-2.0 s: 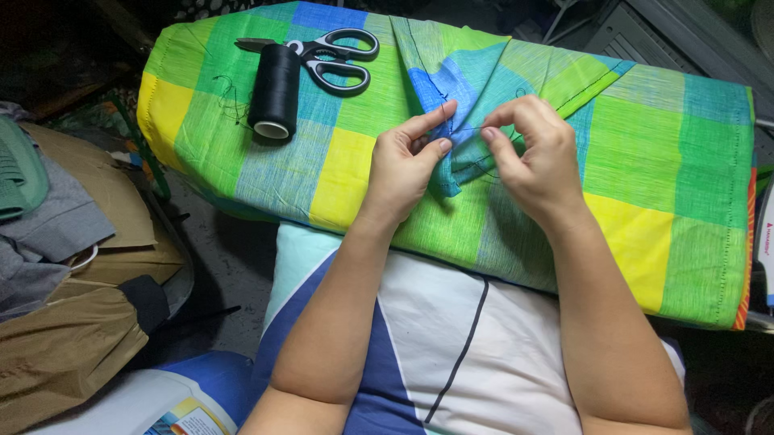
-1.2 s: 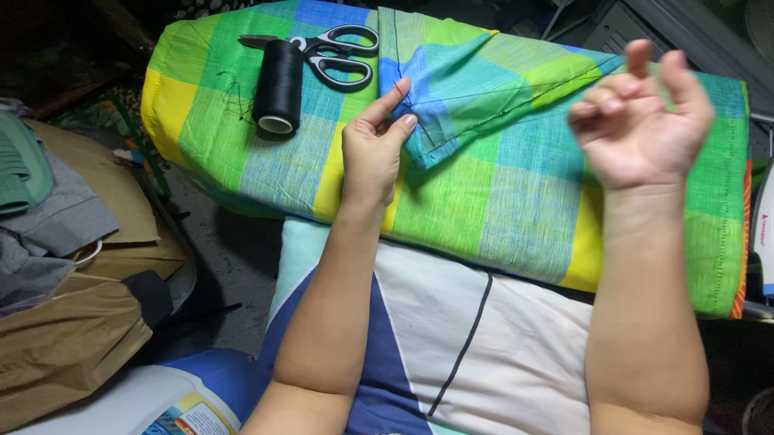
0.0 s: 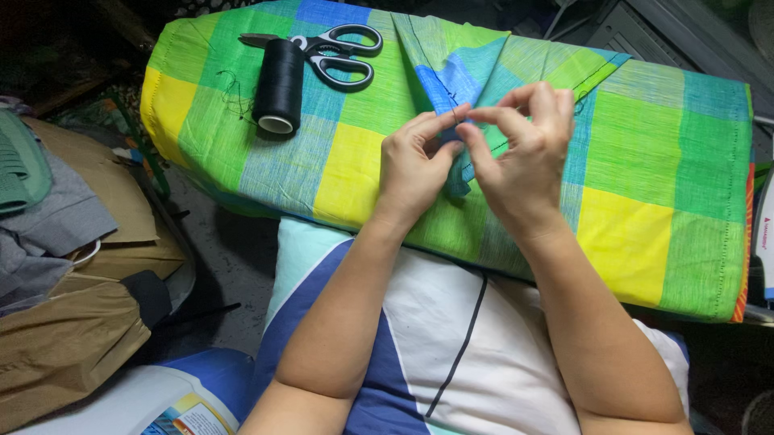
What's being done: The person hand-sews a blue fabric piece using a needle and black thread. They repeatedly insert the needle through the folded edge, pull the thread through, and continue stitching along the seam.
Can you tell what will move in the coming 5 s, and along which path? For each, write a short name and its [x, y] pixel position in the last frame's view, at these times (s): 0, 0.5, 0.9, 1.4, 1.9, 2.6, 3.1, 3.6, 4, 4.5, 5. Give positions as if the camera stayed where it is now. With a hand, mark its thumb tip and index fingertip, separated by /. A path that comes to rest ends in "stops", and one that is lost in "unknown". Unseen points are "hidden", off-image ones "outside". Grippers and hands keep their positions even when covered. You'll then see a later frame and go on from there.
sewing needle with black thread: [498, 106] [520, 92] [537, 141] [538, 121] [655, 82] [477, 123] [513, 100] [456, 130] [458, 127] [468, 131] [462, 127]
left hand: [459, 146]/[465, 105] [456, 151]/[456, 106] [444, 143]/[437, 98] [447, 144]/[441, 99] [447, 142]/[440, 96] [447, 143]/[440, 97] [451, 144]/[442, 99] [451, 140]/[442, 95] stops
right hand: [464, 131]/[476, 119] [558, 86]/[558, 79] [536, 150]/[543, 139] [523, 139]/[530, 112] [633, 105]/[635, 90] [483, 124]/[484, 119] [491, 118]/[492, 102] [481, 137]/[463, 123] [485, 139]/[464, 122] [486, 140]/[473, 122] [484, 128]/[478, 123]

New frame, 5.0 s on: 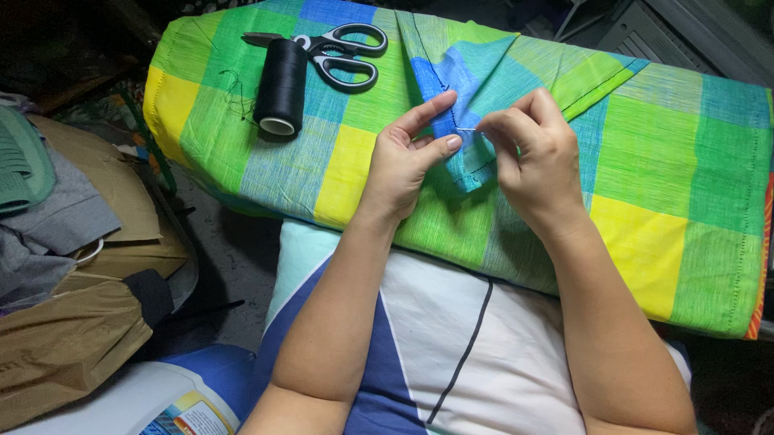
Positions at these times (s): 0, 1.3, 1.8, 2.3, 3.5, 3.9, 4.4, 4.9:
sewing needle with black thread: [467, 129] [469, 134] [467, 129] [483, 121] [489, 114] [460, 138] [663, 108] [466, 122]
left hand: [459, 146]/[452, 97] [463, 146]/[461, 105] [466, 141]/[467, 109] [462, 146]/[475, 113] [456, 135]/[462, 101] [457, 139]/[463, 107] [438, 132]/[440, 100] [453, 145]/[457, 92]
right hand: [489, 131]/[483, 125] [476, 140]/[480, 132] [473, 140]/[476, 133] [493, 118]/[489, 129] [490, 106]/[494, 106] [465, 143]/[467, 136] [653, 96]/[663, 102] [453, 143]/[461, 128]

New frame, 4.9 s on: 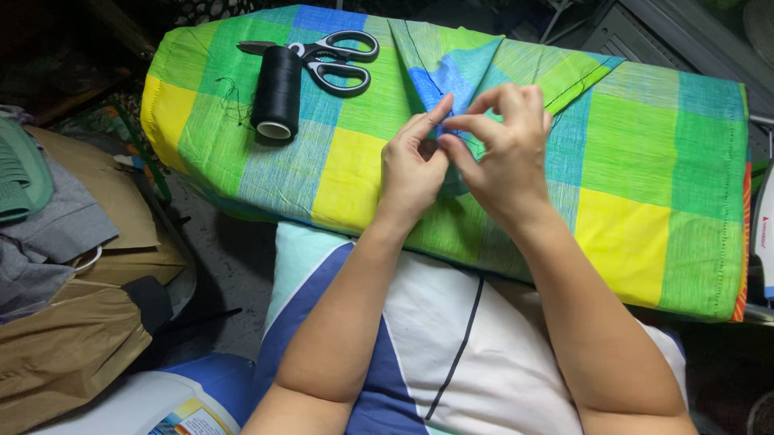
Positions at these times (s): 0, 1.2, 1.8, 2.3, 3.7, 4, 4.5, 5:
sewing needle with black thread: [460, 123] [509, 124] [538, 110] [471, 141] [459, 134] [458, 133] [462, 133] [468, 135]
right hand: [447, 143]/[455, 129] [487, 139]/[490, 113] [525, 124]/[529, 100] [470, 139]/[474, 137] [481, 142]/[467, 128] [483, 141]/[463, 127] [489, 143]/[467, 130] [489, 140]/[485, 130]

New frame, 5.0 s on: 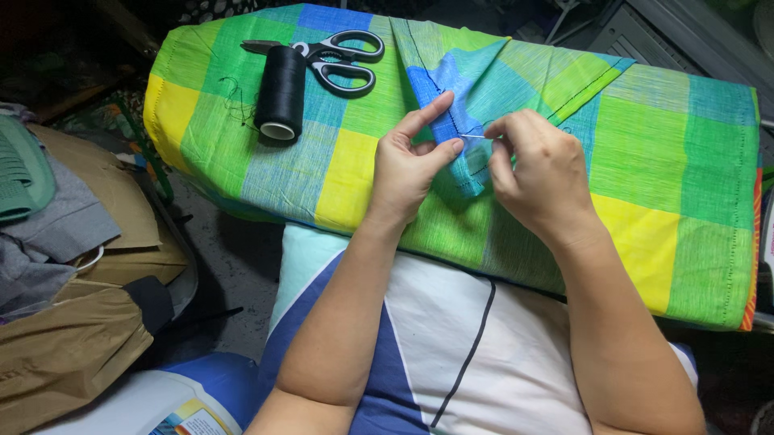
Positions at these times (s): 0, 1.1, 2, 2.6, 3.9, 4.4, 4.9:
sewing needle with black thread: [473, 137] [472, 133] [476, 131] [477, 130] [471, 137] [480, 135] [491, 131]
left hand: [461, 145]/[451, 94] [466, 150]/[456, 97] [468, 147]/[458, 94] [466, 147]/[457, 94] [468, 150]/[460, 98] [470, 145]/[464, 106] [467, 147]/[470, 122]
right hand: [494, 142]/[490, 131] [500, 138]/[485, 128] [510, 138]/[486, 125] [508, 135]/[488, 125] [497, 138]/[486, 132] [489, 140]/[498, 119] [498, 127]/[504, 124]

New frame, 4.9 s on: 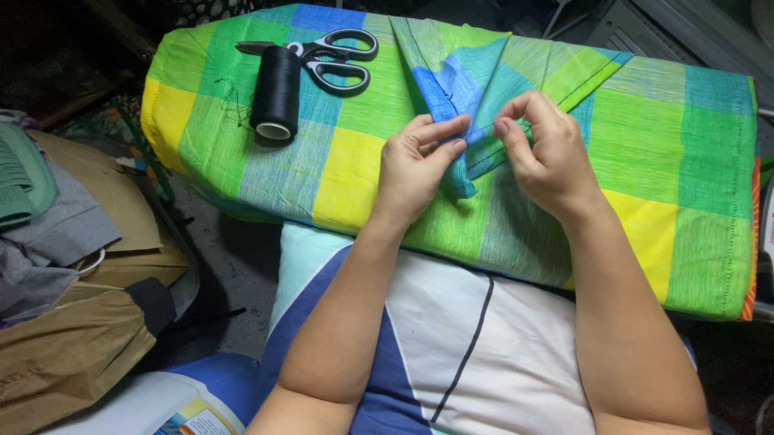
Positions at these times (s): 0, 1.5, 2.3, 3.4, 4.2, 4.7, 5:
sewing needle with black thread: [490, 127] [670, 94] [470, 122] [660, 106] [558, 136] [660, 199] [644, 76]
left hand: [465, 144]/[468, 119] [444, 135]/[438, 106] [462, 146]/[460, 106] [461, 151]/[449, 104] [455, 151]/[445, 106] [453, 148]/[441, 106] [455, 146]/[442, 100]
right hand: [496, 123]/[503, 120] [773, 61]/[723, 40] [451, 129]/[462, 125] [653, 104]/[664, 96] [563, 144]/[568, 138] [721, 205]/[693, 205] [656, 83]/[647, 95]

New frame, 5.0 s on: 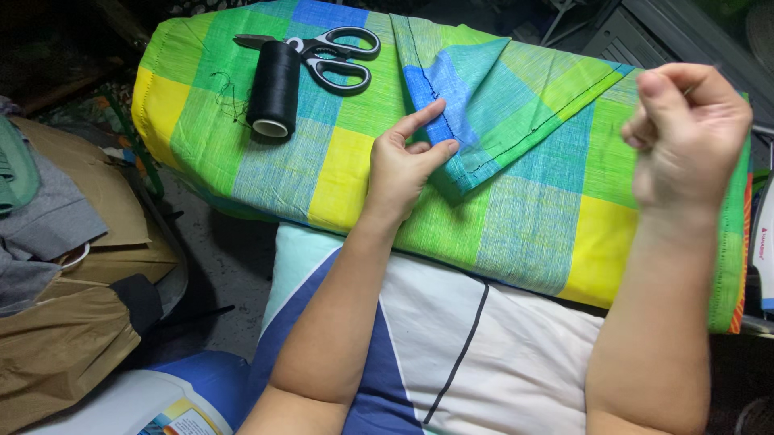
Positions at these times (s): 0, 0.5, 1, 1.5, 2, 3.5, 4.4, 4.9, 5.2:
sewing needle with black thread: [641, 82] [465, 134] [459, 137] [471, 139] [471, 139] [474, 135] [596, 102] [640, 101] [480, 130]
left hand: [455, 147]/[442, 102] [454, 147]/[442, 98] [455, 148]/[443, 100] [456, 148]/[445, 98] [460, 151]/[453, 101] [457, 149]/[461, 118] [440, 131]/[439, 101] [436, 133]/[435, 99] [444, 137]/[445, 103]
right hand: [653, 90]/[644, 101] [485, 140]/[475, 132] [485, 143]/[468, 135] [492, 145]/[479, 135] [502, 143]/[485, 133] [488, 139]/[490, 133] [678, 65]/[641, 55] [636, 99]/[658, 81] [476, 156]/[480, 149]

